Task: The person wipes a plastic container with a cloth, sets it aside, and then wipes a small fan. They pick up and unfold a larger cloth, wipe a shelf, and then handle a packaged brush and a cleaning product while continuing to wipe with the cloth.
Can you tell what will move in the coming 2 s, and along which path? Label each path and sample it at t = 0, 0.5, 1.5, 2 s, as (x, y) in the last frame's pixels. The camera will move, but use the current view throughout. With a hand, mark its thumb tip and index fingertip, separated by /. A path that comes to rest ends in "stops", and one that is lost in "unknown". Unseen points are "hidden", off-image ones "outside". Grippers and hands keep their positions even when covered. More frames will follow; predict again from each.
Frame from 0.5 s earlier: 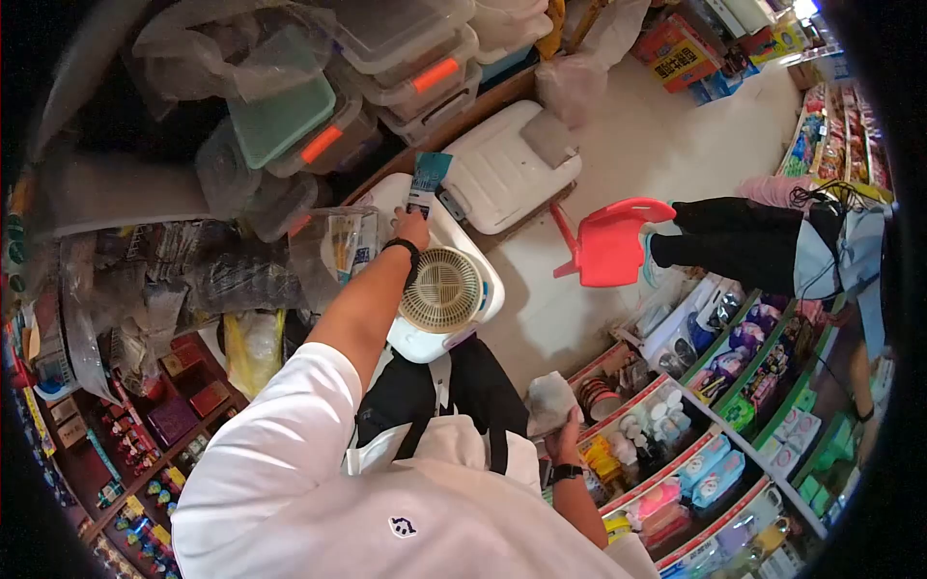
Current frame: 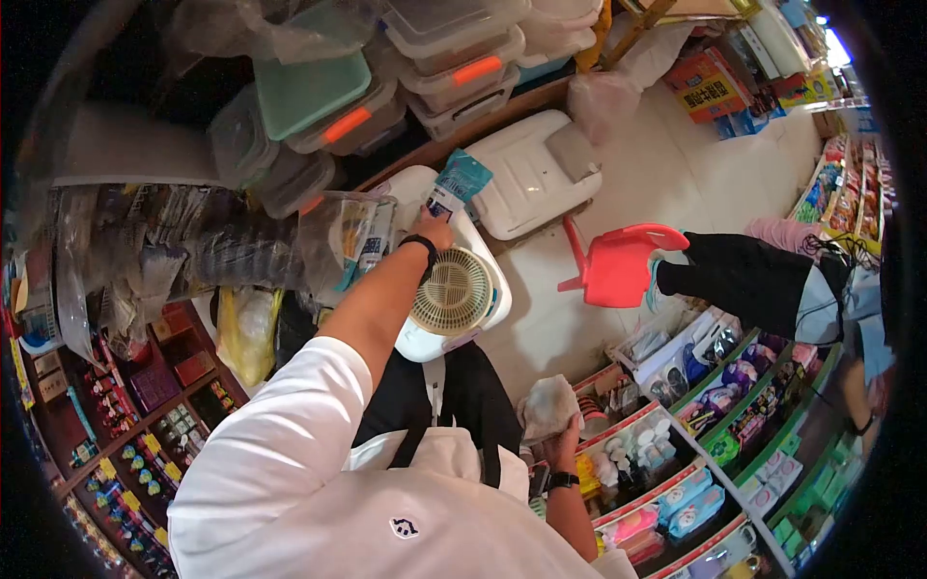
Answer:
teal and white product pouch: (456, 184) (419, 190) (396, 217) (396, 217)
whitish wiping cloth: (547, 408) (546, 416) (497, 393) (537, 410)
packaged teal brush: (352, 243) (352, 243) (348, 250) (337, 270)
left hand: (445, 233)/(443, 216) (445, 241)/(439, 238) (345, 312)/(340, 296) (314, 302)/(314, 298)
right hand: (580, 410)/(561, 398) (573, 418)/(553, 408) (547, 371)/(515, 357) (580, 410)/(554, 392)

